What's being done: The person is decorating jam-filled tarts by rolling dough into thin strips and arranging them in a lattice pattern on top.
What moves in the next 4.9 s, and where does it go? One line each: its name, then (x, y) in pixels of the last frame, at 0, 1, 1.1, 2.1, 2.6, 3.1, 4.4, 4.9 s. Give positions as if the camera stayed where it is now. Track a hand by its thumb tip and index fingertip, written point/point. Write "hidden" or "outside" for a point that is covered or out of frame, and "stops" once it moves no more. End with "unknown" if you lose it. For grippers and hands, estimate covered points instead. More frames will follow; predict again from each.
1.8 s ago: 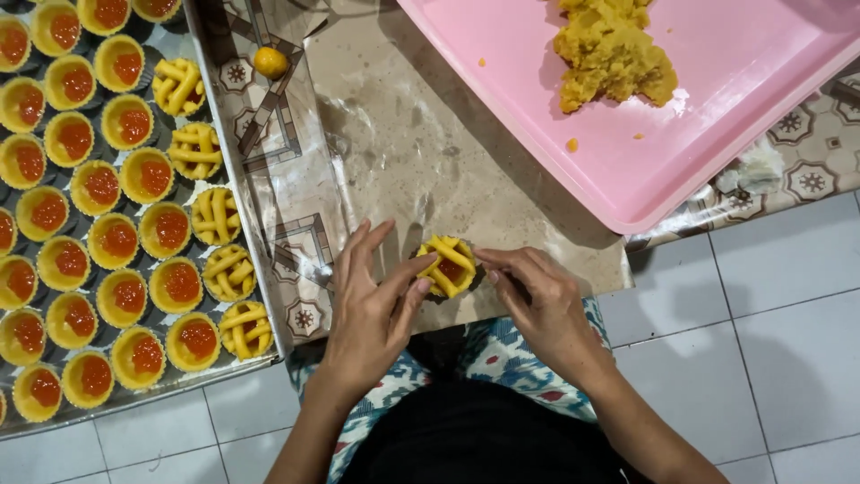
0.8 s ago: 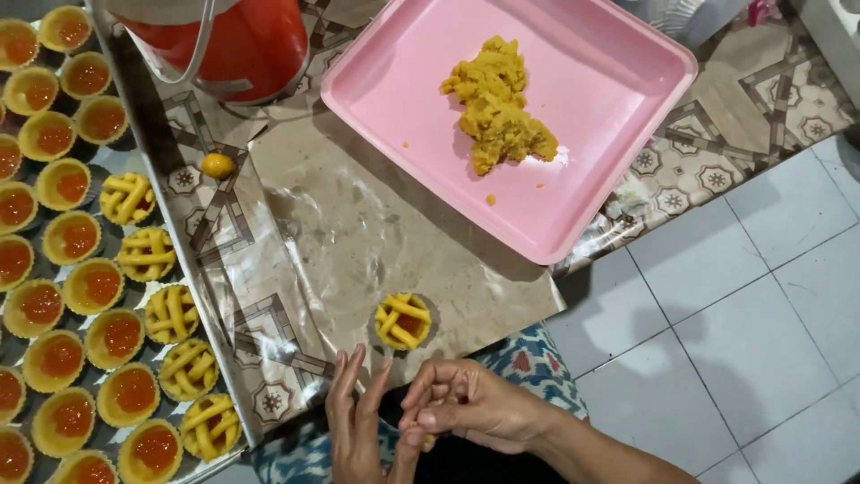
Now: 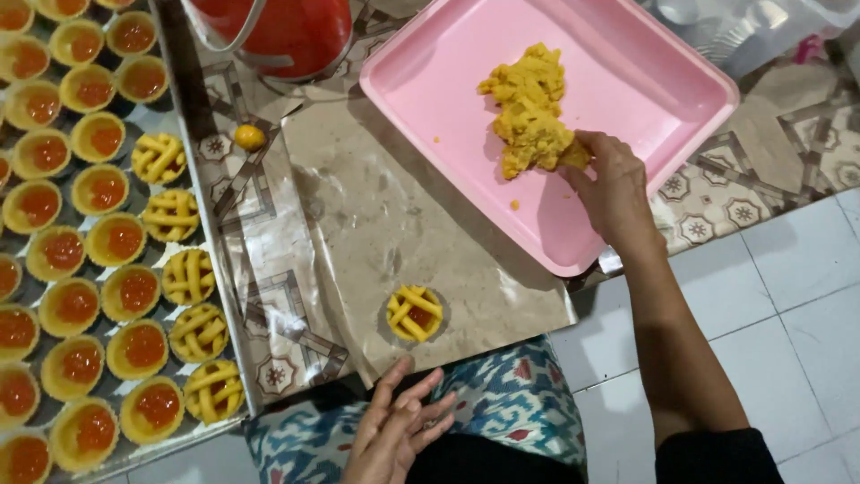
yellow dough strip: hidden hidden hidden hidden hidden hidden (477, 326) (433, 342)
left hand: (411, 400)/(408, 365) (360, 360)/(353, 331) (349, 364)/(353, 337) (361, 373)/(378, 352) (337, 438)/(357, 414) (327, 476)/(344, 451) (478, 289)/(498, 275) (461, 313)/(465, 289)
right hand: (569, 173)/(581, 139) (562, 172)/(571, 163) (561, 170)/(570, 163) (569, 155)/(580, 137) (564, 160)/(588, 141) (573, 156)/(585, 143) (535, 310)/(535, 291) (508, 172)/(509, 138)

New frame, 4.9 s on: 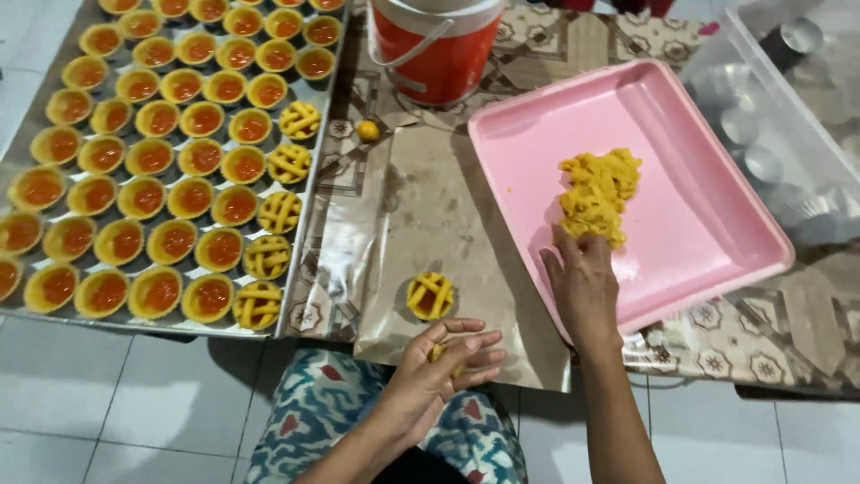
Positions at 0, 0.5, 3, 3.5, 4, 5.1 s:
yellow dough strip: (439, 355) (401, 377) (419, 381) (434, 394) (399, 395) (422, 351)
left hand: (472, 339)/(480, 327) (411, 345)/(429, 342) (471, 367)/(453, 272) (455, 342)/(531, 274) (453, 373)/(388, 290) (394, 317)/(450, 288)
right hand: (548, 255)/(557, 230) (557, 246)/(580, 239) unknown

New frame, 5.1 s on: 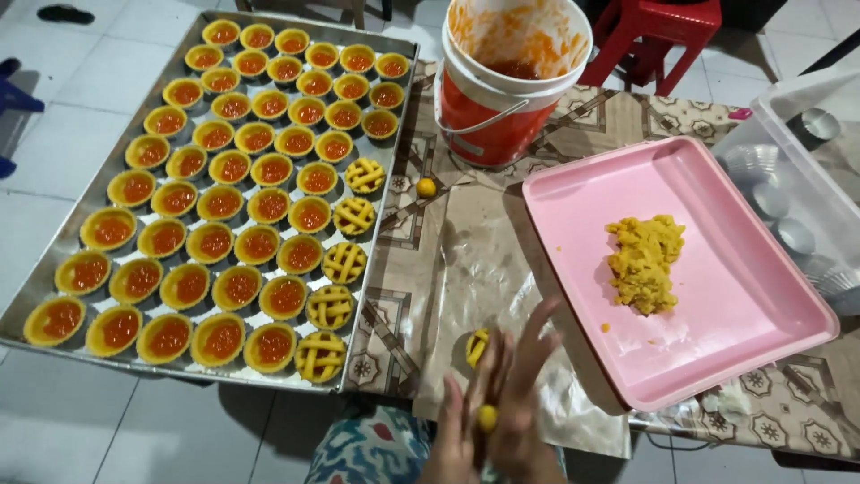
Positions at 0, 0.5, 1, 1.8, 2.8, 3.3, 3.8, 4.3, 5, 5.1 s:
yellow dough strip: (486, 418) (496, 411) (472, 382) (475, 374) (499, 450) (467, 469) (476, 452) (483, 437) (473, 436) (472, 435)
left hand: (451, 380)/(501, 348) (499, 404)/(499, 352) (490, 374)/(472, 323) (488, 363)/(488, 319) (441, 423)/(483, 365) (433, 406)/(472, 341) (427, 411)/(469, 356) (455, 384)/(499, 344) (412, 352)/(473, 317) (433, 370)/(501, 340)
right hand: (478, 401)/(541, 353) (553, 384)/(543, 333) (483, 416)/(490, 385) (651, 314)/(670, 281) (526, 455)/(566, 371) outside/(492, 431) (438, 474)/(488, 380) (500, 413)/(541, 330) outside/(396, 483) (492, 433)/(487, 372)

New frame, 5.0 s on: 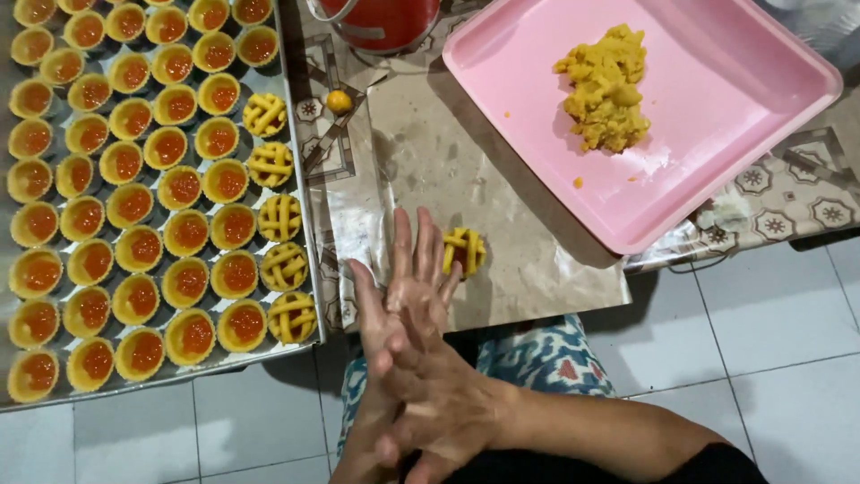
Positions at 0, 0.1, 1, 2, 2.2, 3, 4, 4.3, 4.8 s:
yellow dough strip: (428, 335) (427, 335) (421, 321) hidden hidden (426, 322) (447, 358) (469, 336) (473, 280)
left hand: (355, 271)/(414, 212) (376, 283)/(443, 229) (416, 336)/(416, 255) (368, 292)/(421, 235) (389, 274)/(430, 252) (368, 260)/(427, 236) (358, 286)/(441, 247) (414, 312)/(462, 317) (453, 290)/(455, 278)
right hand: (417, 440)/(365, 398) (443, 328)/(419, 270) (410, 331)/(428, 259) (363, 411)/(331, 349) (383, 304)/(357, 225) (429, 270)/(407, 186) (475, 369)/(463, 343) (490, 347)/(479, 330) (494, 290)/(493, 274)

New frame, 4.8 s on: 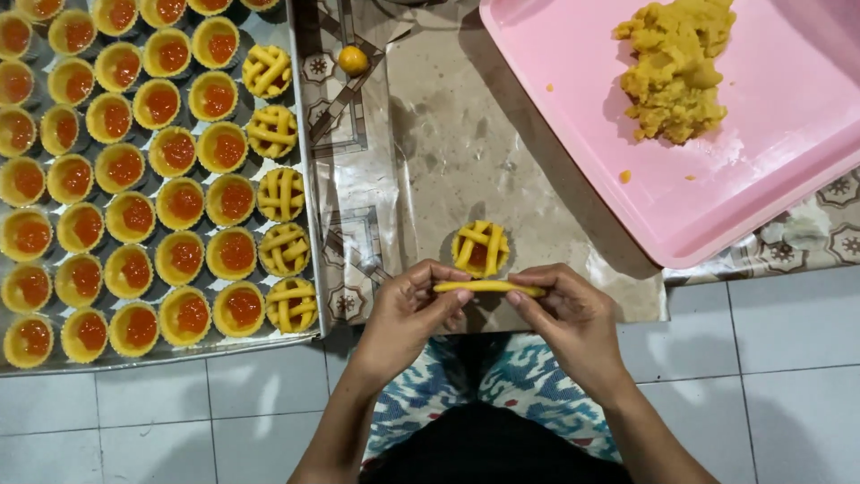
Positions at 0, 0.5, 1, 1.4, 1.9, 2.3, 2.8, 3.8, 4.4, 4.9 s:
yellow dough strip: (489, 286) (479, 262) (474, 258) (475, 261) (478, 262) (480, 259) stops
left hand: (465, 297)/(468, 281) (454, 268)/(458, 252) (447, 260)/(453, 247) (447, 261)/(452, 249) (447, 259)/(443, 255) (446, 254)/(442, 254) (437, 249)/(438, 250) (449, 233)/(450, 259) (448, 237)/(448, 262) (443, 241)/(449, 262)
right hand: (512, 301)/(512, 281) (501, 278)/(505, 266) (506, 282)/(508, 267) (506, 283)/(508, 268) (509, 275)/(512, 263) (511, 270)/(514, 261) (513, 267)/(515, 260) (512, 272)/(517, 258) (512, 267)/(517, 254) (513, 261)/(519, 248)

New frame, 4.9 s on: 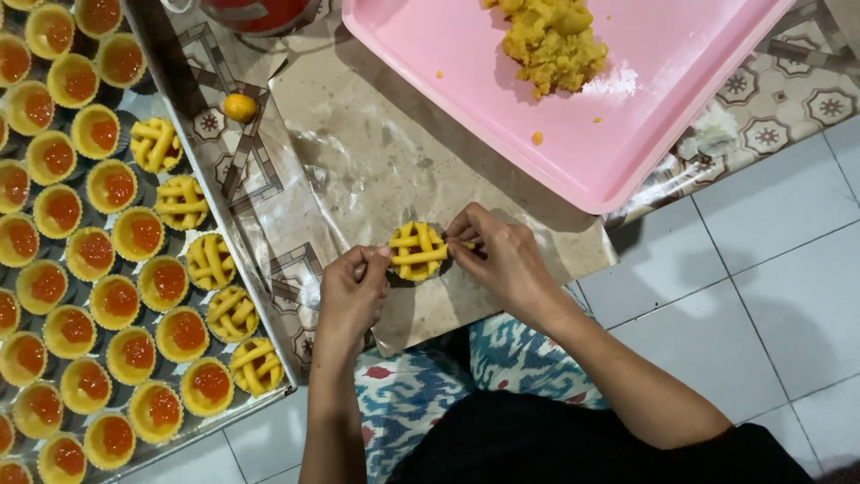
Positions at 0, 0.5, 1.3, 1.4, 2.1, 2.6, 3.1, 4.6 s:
lattice-topped jam tart: (417, 251) (417, 251) (417, 251) (417, 251) (417, 251) (427, 254) (405, 270) hidden
yellow dough strip: (418, 258) (418, 258) (418, 258) (418, 258) (418, 258) (428, 260) (407, 278) hidden
small yellow dough offcut: (473, 246) (456, 303) hidden hidden hidden hidden hidden hidden
left hand: (381, 247)/(393, 266) (424, 315)/(421, 291) (443, 372)/(436, 342) (431, 364)/(424, 333) (395, 282)/(387, 245) (410, 269)/(416, 248) (378, 282)/(385, 265) unknown
right hand: (452, 247)/(454, 234) (475, 299)/(454, 283) (590, 122)/(585, 82) (576, 158)/(562, 123) (464, 236)/(446, 213) (456, 229)/(439, 224) (429, 241)/(415, 238) (142, 39)/outside

